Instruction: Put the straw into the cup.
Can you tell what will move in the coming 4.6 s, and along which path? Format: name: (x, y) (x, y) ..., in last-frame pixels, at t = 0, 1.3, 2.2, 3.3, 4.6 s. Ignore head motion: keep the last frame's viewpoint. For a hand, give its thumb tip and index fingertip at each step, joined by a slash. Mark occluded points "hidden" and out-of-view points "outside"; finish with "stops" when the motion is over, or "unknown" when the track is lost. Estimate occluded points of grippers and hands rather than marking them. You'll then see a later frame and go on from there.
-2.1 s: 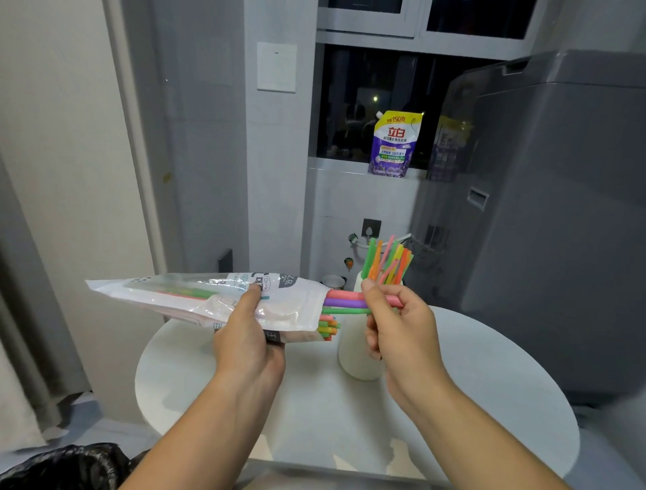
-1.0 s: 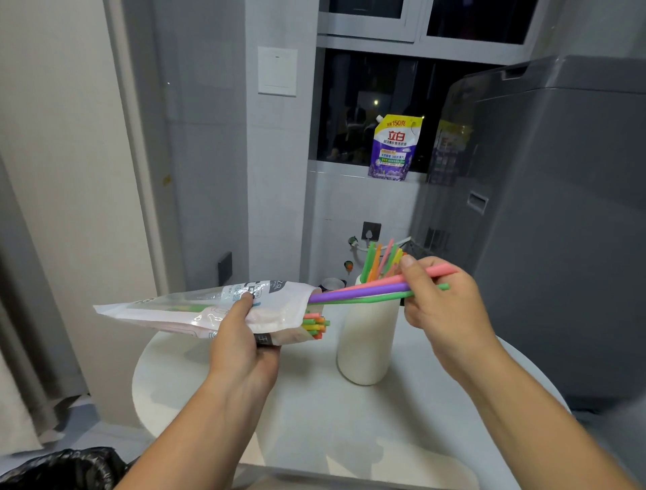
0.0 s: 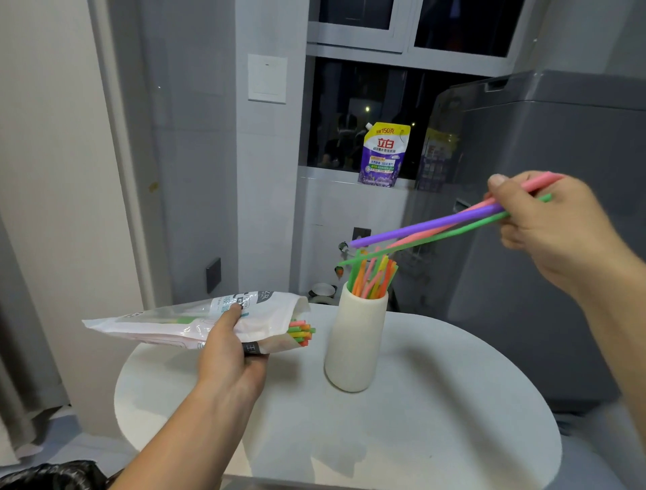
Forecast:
plastic straw bag: (207, 321) (211, 321) (215, 322) (217, 320) (195, 271)
pink, purple and green straw bunch: (449, 222) (421, 218) (387, 263) (368, 287) hidden
left hand: (249, 301)/(249, 297) (253, 301)/(260, 297) (255, 303)/(256, 300) (258, 303)/(258, 301) (263, 275)/(243, 267)
right hand: (491, 173)/(492, 202) (431, 166)/(441, 188) (383, 209)/(399, 235) (359, 233)/(357, 241) (338, 325)/(336, 356)

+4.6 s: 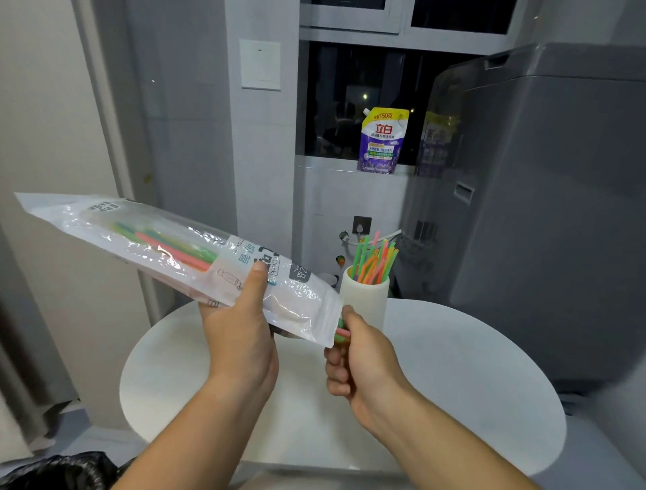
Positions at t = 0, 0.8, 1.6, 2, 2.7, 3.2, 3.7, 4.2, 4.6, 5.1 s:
plastic straw bag: (192, 261) (215, 301) (220, 304) (215, 306) (205, 311) (202, 314) (206, 314) (216, 316) stops
blue, green and orange straw bunch: (257, 293) (301, 298) (313, 296) (333, 288) (377, 267) (403, 265) (444, 191) (443, 179) (443, 172) (421, 196)
left hand: (261, 263)/(240, 255) (262, 284)/(257, 277) (267, 286)/(262, 279) (259, 287)/(258, 281) (249, 290)/(248, 287) (243, 295)/(244, 292) (247, 296)/(247, 293) (256, 298)/(258, 294) stops
right hand: (339, 311)/(337, 341) (364, 285)/(361, 313) (370, 269)/(367, 300) (391, 255)/(397, 285) (431, 223)/(446, 251) (466, 222)/(479, 249) (510, 126)/(527, 159) (493, 101)/(513, 131) (484, 88)/(505, 120) (450, 114)/(474, 140)

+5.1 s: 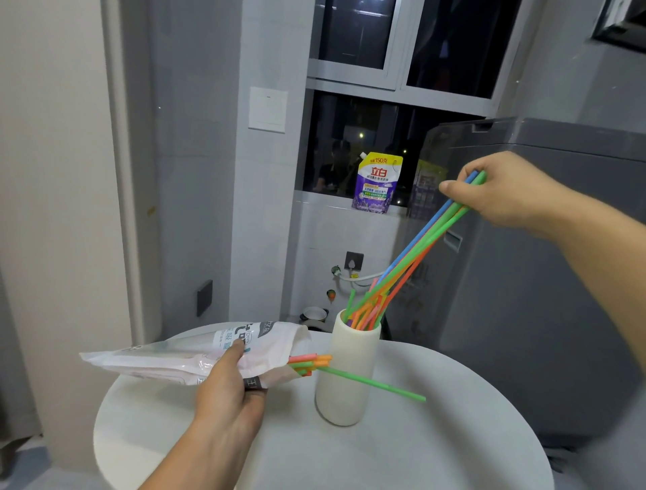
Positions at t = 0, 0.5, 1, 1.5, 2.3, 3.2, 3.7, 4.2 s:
blue, green and orange straw bunch: (414, 251) (400, 262) (402, 260) (402, 256) (394, 262) (358, 314) (360, 313) (361, 310)
right hand: (441, 181)/(463, 205) (416, 198)/(438, 210) (421, 188)/(441, 205) (418, 187)/(438, 204) (408, 197)/(428, 208) (359, 276)/(376, 282) (373, 252)/(390, 241) (434, 167)/(449, 175)

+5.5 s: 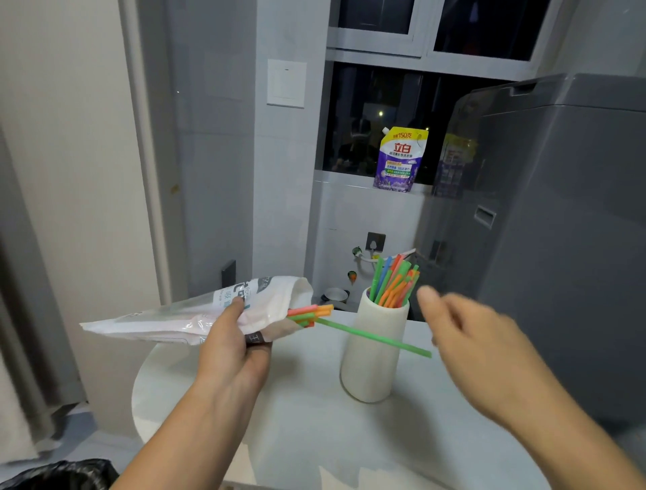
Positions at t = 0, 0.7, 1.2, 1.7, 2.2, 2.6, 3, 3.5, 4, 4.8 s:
plastic straw bag: (207, 315) (232, 305) (225, 318) (244, 326) (235, 321) (246, 326) (235, 324) (230, 323) (233, 325) (247, 331)
orange and pink straw bunch: hidden (266, 320) (296, 330) (321, 336) (337, 326) (350, 336) (415, 308) (447, 285) (501, 249) (482, 213)
yellow, green and pink straw bunch: hidden hidden hidden hidden hidden hidden (321, 339) (318, 333) (318, 334) (333, 351)
left hand: (249, 295)/(253, 291) (283, 297)/(273, 287) (273, 299)/(263, 294) (287, 311)/(284, 304) (279, 304)/(275, 300) (289, 312)/(288, 307) (278, 309)/(274, 305) (274, 308)/(272, 303) (274, 310)/(272, 305) (289, 317)/(288, 311)
right hand: (423, 291)/(432, 335) (358, 318)/(355, 352) (381, 303)/(365, 334) (377, 306)/(378, 326) (401, 297)/(399, 329) (391, 300)/(383, 331) (450, 262)/(443, 296) (494, 235)/(495, 270) (561, 195)/(567, 234) (511, 134)/(539, 165)

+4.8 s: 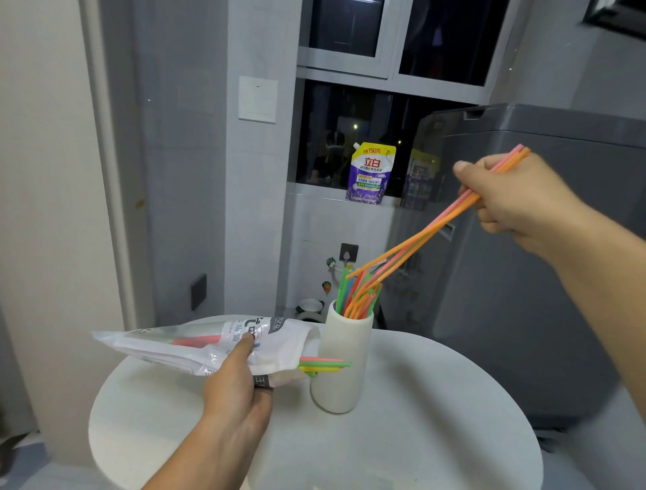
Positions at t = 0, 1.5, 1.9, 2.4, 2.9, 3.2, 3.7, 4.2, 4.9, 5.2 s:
plastic straw bag: (214, 348) (214, 344) (215, 346) (215, 342) (201, 330) (190, 332) (198, 338) (196, 341) (186, 340) (193, 341)
orange and pink straw bunch: (429, 231) (361, 283) (357, 288) (354, 301) stops
yellow, green and pink straw bunch: (301, 364) (300, 363) (302, 363) (300, 362) (261, 348) (298, 350) (318, 345) (347, 320) (398, 276) (432, 231)
left hand: (256, 332)/(256, 326) (253, 330)/(254, 324) (256, 332)/(259, 326) (255, 327)/(257, 321) (250, 315)/(246, 309) (242, 313)/(237, 309) (244, 318)/(240, 314) (245, 325)/(241, 320) (234, 322)/(233, 317) (240, 323)/(238, 319)
right hand: (454, 161)/(477, 189) (350, 248)/(372, 269) (347, 241)/(355, 212) (365, 249)/(368, 226) (320, 339)/(315, 359) (348, 322)/(342, 349) (358, 309)/(365, 339) (386, 274)/(400, 302) (450, 213)/(470, 246) (476, 152)/(500, 189)

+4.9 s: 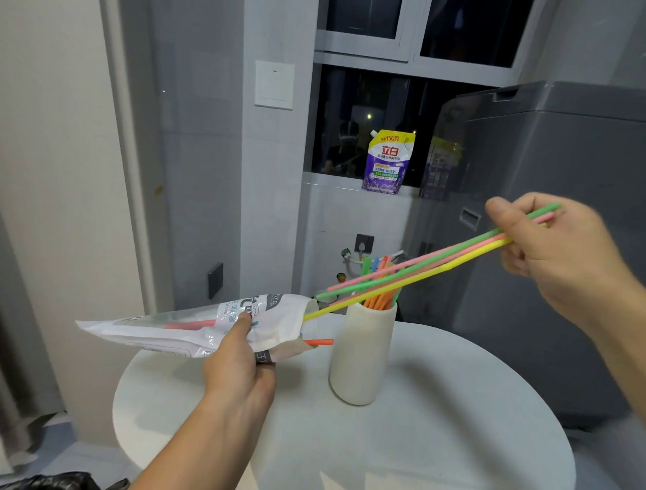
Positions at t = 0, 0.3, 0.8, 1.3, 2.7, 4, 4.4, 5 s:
plastic straw bag: (207, 327) (213, 329) (218, 331) (221, 330) stops
yellow, green and pink straw bunch: (429, 265) (468, 216) (460, 207) (463, 200) (457, 197) (453, 226) (446, 228) (434, 224)
left hand: (254, 310)/(253, 305) (260, 312)/(258, 307) (266, 314)/(262, 310) (266, 314)/(263, 308) (267, 315)/(261, 309) (270, 315)/(266, 309) stops
right hand: (491, 197)/(513, 233) (525, 128)/(551, 169) (489, 127)/(521, 153) (493, 118)/(525, 146) (488, 116)/(524, 142) (473, 152)/(505, 174) (462, 152)/(497, 177) (443, 151)/(475, 174)

